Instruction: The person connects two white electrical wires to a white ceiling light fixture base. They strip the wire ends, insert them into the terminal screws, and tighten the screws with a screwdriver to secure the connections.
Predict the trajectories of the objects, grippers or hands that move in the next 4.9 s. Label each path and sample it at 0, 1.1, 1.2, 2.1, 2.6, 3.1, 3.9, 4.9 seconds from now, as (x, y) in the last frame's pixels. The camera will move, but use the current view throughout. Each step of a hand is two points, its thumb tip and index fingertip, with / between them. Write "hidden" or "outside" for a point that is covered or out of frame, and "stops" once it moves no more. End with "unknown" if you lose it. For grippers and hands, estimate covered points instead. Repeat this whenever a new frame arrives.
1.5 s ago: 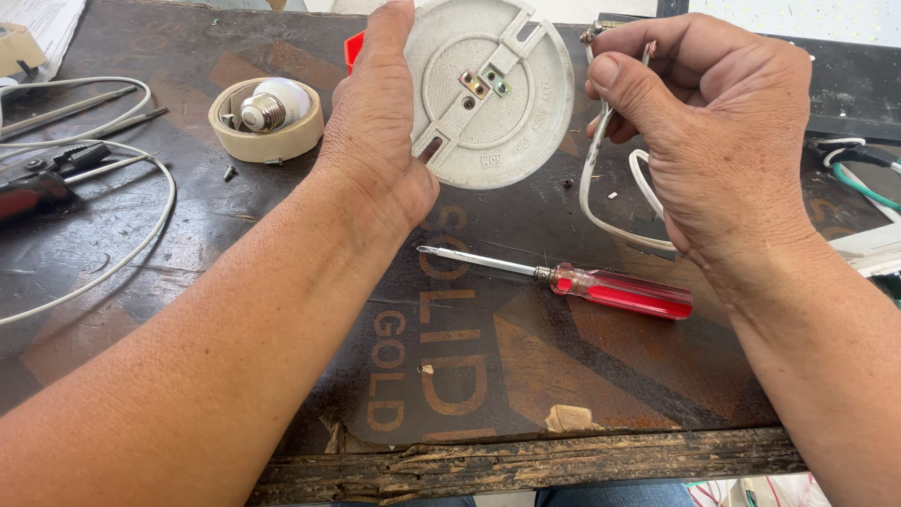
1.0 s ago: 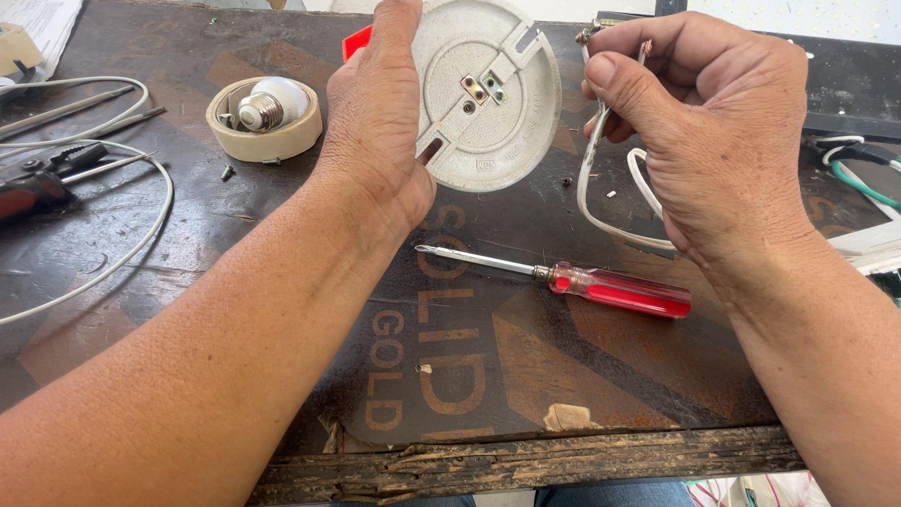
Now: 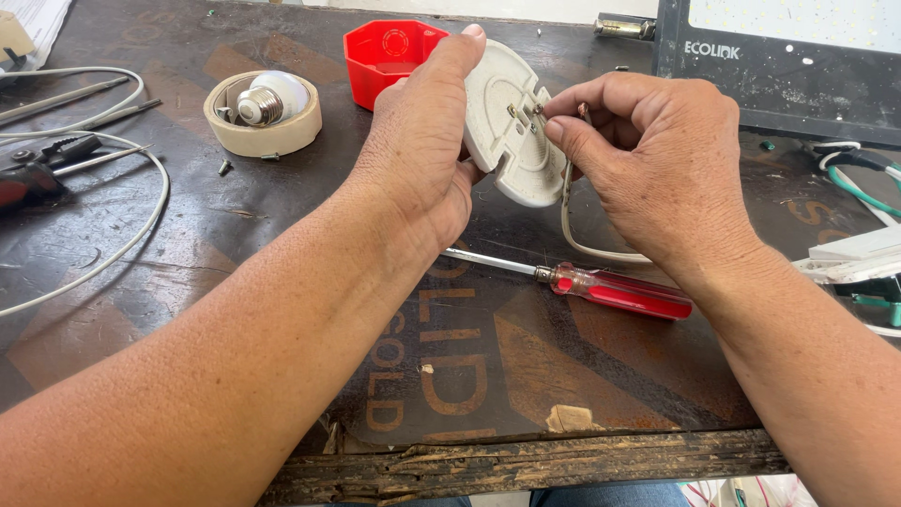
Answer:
round white light fixture base: (515, 123) (516, 125) (512, 121) (526, 121) (538, 115) (535, 110) (493, 156) (494, 155)
white two-core electrical wire: (569, 239) (574, 241) (572, 244) (569, 247) (575, 248) (569, 242) (563, 254) (572, 259)
left hand: (468, 31)/(487, 53) (463, 38)/(491, 59) (456, 37)/(484, 55) (496, 35)/(490, 65) (508, 34)/(504, 60) (497, 54)/(481, 68) (514, 142)/(484, 108) (489, 123)/(480, 113)
right hand: (553, 124)/(547, 111) (554, 127)/(544, 119) (553, 129)/(542, 123) (554, 136)/(552, 131) (561, 117)/(560, 110) (554, 112)/(556, 112) (532, 179)/(525, 164) (570, 162)/(549, 186)

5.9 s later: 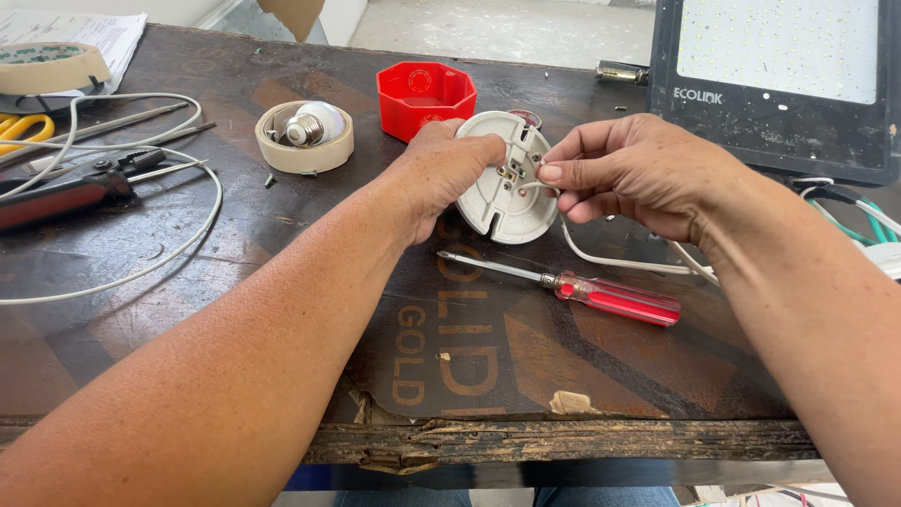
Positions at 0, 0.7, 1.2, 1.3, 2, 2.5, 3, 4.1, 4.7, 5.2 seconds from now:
left hand: (501, 157)/(505, 154) (507, 151)/(507, 145) (508, 146)/(501, 156) (504, 140)/(503, 150) (501, 132)/(484, 145) (505, 121)/(500, 123) (496, 117)/(490, 121) (496, 122)/(485, 131) (501, 117)/(490, 122) (499, 114)/(487, 127)
right hand: (548, 174)/(549, 172) (547, 167)/(544, 163) (553, 162)/(551, 162) (551, 164)/(552, 164) (534, 185)/(534, 187) (537, 176)/(540, 172) (527, 172)/(530, 159) (525, 174)/(527, 164) (529, 169)/(530, 154) (523, 167)/(530, 151)

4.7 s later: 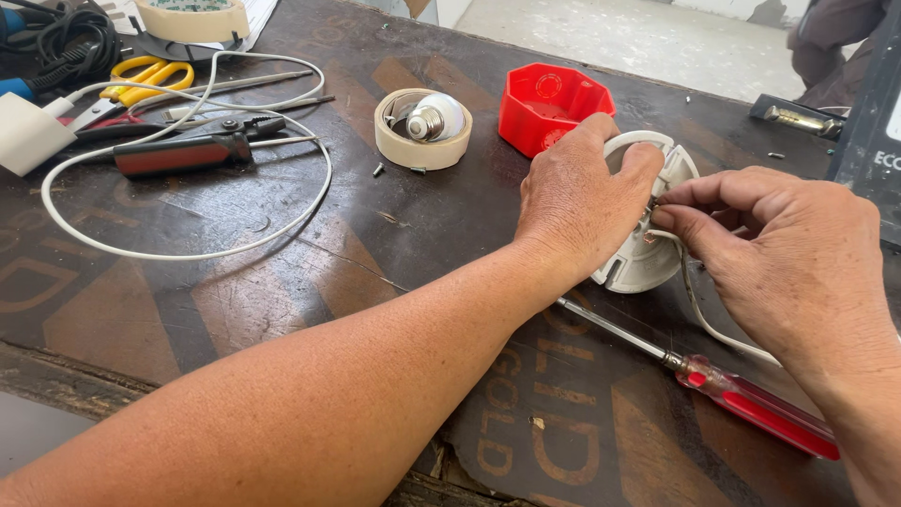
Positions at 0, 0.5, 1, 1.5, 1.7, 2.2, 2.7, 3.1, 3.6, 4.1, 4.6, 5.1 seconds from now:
round white light fixture base: (646, 213) (642, 210) (640, 212) (639, 215) (639, 214) (638, 213) (637, 212) (633, 223) (627, 221) (637, 229) (633, 219) (627, 215)
white two-core electrical wire: (707, 325) (710, 325) (711, 324) (711, 327) (712, 327) (711, 325) (712, 326) (712, 331) (703, 326) (701, 323) (697, 311) (701, 306)
left hand: (647, 151)/(624, 151) (644, 146)/(619, 156) (640, 148)/(619, 164) (641, 150)/(618, 163) (641, 150)/(619, 161) (639, 151)/(617, 161) (639, 150)/(616, 163) (636, 159)/(609, 168) (633, 183)/(608, 155) (654, 198)/(645, 195) (673, 190)/(650, 195) (655, 195)/(629, 200)
right hand: (667, 216)/(670, 197) (663, 214)/(674, 195) (673, 212)/(677, 199) (672, 213)/(677, 200) (675, 213)/(677, 201) (673, 212)/(677, 200) (674, 211)/(675, 198) (663, 223)/(660, 212) (655, 221)/(658, 226) (681, 206)/(677, 212) (684, 197)/(682, 207) (646, 247)/(669, 186)

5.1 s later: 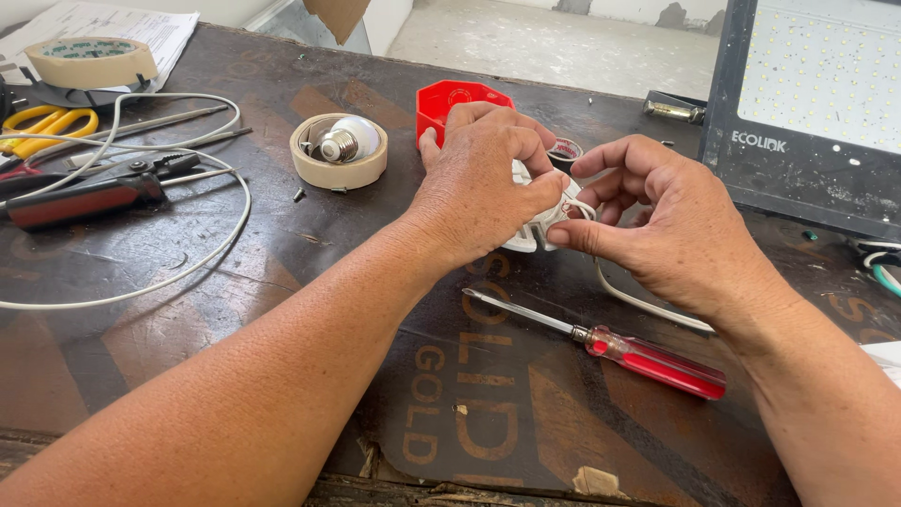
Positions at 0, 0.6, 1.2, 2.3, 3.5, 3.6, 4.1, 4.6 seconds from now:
white two-core electrical wire: (608, 287) (608, 280) (606, 276) (609, 287) (592, 289) (592, 288) (592, 289) (584, 288)
left hand: (560, 191)/(539, 198) (561, 184)/(537, 185) (555, 191)/(531, 199) (538, 186)/(541, 177) (534, 182)/(502, 162) (531, 181)/(501, 153) (545, 184)/(522, 141) (538, 190)/(517, 154)
right hand: (554, 239)/(571, 182) (566, 197)/(575, 185) (568, 199)/(576, 191) (577, 197)/(583, 193) (567, 204)/(565, 183) (564, 206)/(562, 184) (559, 210)/(558, 186) (548, 207)/(538, 189)

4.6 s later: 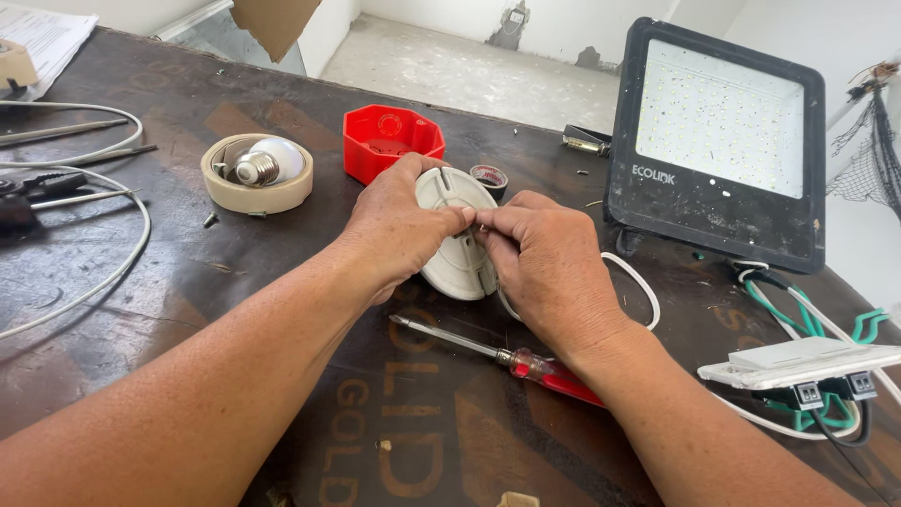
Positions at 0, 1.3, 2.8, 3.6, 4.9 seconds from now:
round white light fixture base: (456, 234) (453, 237) (448, 232) (432, 219) (386, 180)
white two-core electrical wire: (512, 311) (508, 313) (505, 313) (497, 299) (455, 262)
left hand: (469, 214)/(450, 178) (472, 221)/(439, 176) (462, 217)/(439, 176) (451, 208)/(423, 172) (399, 171)/(381, 135)
right hand: (478, 232)/(469, 214) (476, 236)/(470, 225) (478, 243)/(470, 223) (490, 233)/(482, 215) (502, 381)/(507, 357)

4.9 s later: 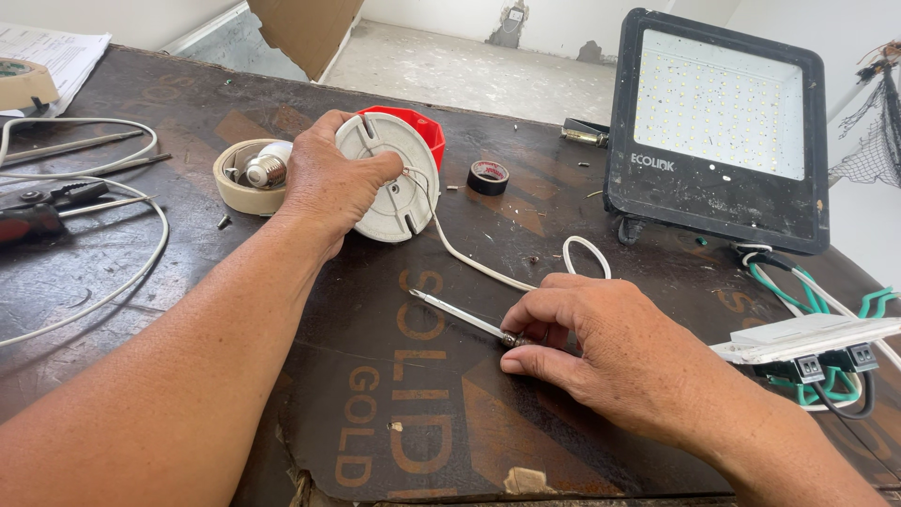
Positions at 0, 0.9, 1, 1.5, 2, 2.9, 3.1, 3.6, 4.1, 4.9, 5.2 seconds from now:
round white light fixture base: (386, 177) (407, 171) (409, 167) (413, 174) (415, 175) (417, 173) (418, 175) (420, 175) (427, 175) (435, 177) (435, 177)
white two-core electrical wire: (456, 253) (468, 258) (468, 257) (466, 263) (469, 266) (470, 266) (470, 266) (468, 266) (469, 271) (470, 279) (467, 280)
red-handled screwdriver: (527, 346) (565, 231) (566, 228) (537, 211) (537, 214) (533, 206) (533, 206) (520, 218) (530, 217) (536, 241) (537, 240)
left hand: (397, 168)/(379, 135) (422, 159)/(409, 121) (421, 159)/(410, 120) (426, 167)/(416, 122) (429, 171)/(420, 121) (429, 173)/(422, 124) (425, 180)/(421, 123) (421, 182)/(417, 128) (428, 185)/(426, 128) (441, 187)/(439, 129) (437, 187)/(437, 132)
right hand: (502, 362)/(507, 341) (553, 241)/(548, 226) (553, 237)/(553, 229) (525, 225)/(524, 211) (526, 230)/(526, 216) (526, 231)/(525, 201) (528, 230)/(525, 201) (506, 230)/(514, 210) (511, 240)/(537, 216) (521, 263)/(535, 248) (532, 258)/(543, 254)

